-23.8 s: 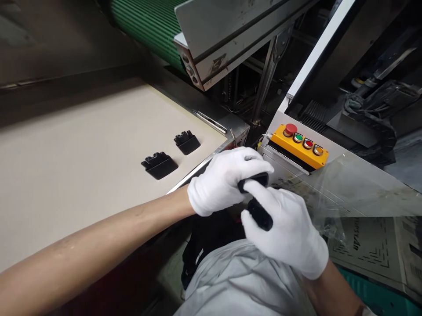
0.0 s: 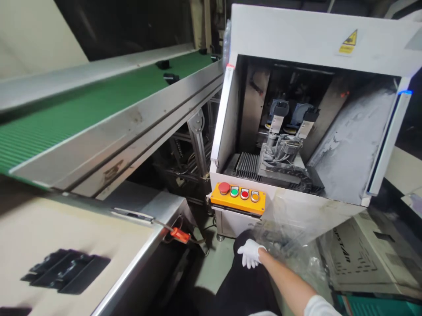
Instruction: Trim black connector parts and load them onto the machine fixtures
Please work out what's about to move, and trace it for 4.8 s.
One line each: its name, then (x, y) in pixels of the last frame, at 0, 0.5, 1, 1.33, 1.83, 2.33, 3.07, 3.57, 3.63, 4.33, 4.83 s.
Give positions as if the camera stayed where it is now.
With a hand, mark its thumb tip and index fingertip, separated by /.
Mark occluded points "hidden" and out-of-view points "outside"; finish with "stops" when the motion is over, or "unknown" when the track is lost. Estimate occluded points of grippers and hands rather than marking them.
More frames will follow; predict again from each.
black connector part: (59, 278) (59, 278) (59, 278) (59, 278) (59, 278) (59, 278) (59, 278) (59, 278) (72, 269) (185, 185) (252, 135)
black connector part: (86, 273) (86, 273) (86, 273) (86, 273) (86, 273) (86, 273) (86, 273) (86, 273) (86, 273) (200, 253) (344, 158)
black connector part: (311, 115) (311, 115) (313, 112) (311, 112) (312, 110) (331, 95) hidden hidden hidden hidden hidden

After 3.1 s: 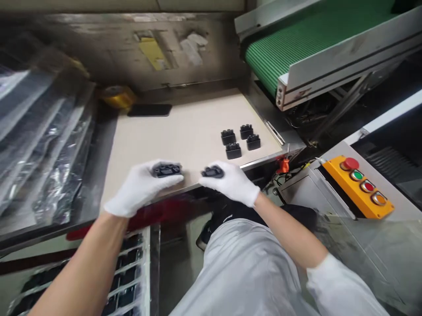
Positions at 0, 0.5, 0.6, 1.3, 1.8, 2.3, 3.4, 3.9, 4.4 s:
black connector part: (233, 151) (233, 151) (239, 151) (334, 145) outside outside outside outside outside
black connector part: (254, 142) (254, 142) (254, 142) (304, 188) hidden outside hidden outside outside
black connector part: (167, 170) (131, 164) (131, 164) hidden hidden hidden hidden hidden hidden
black connector part: (212, 173) (168, 155) (168, 155) hidden hidden hidden hidden hidden hidden
left hand: (185, 177)/(178, 168) (140, 161)/(130, 155) (172, 164)/(161, 151) unknown
right hand: (196, 180)/(205, 177) (189, 157)/(178, 149) (211, 152)/(198, 146) (300, 187)/(296, 180) outside outside unknown

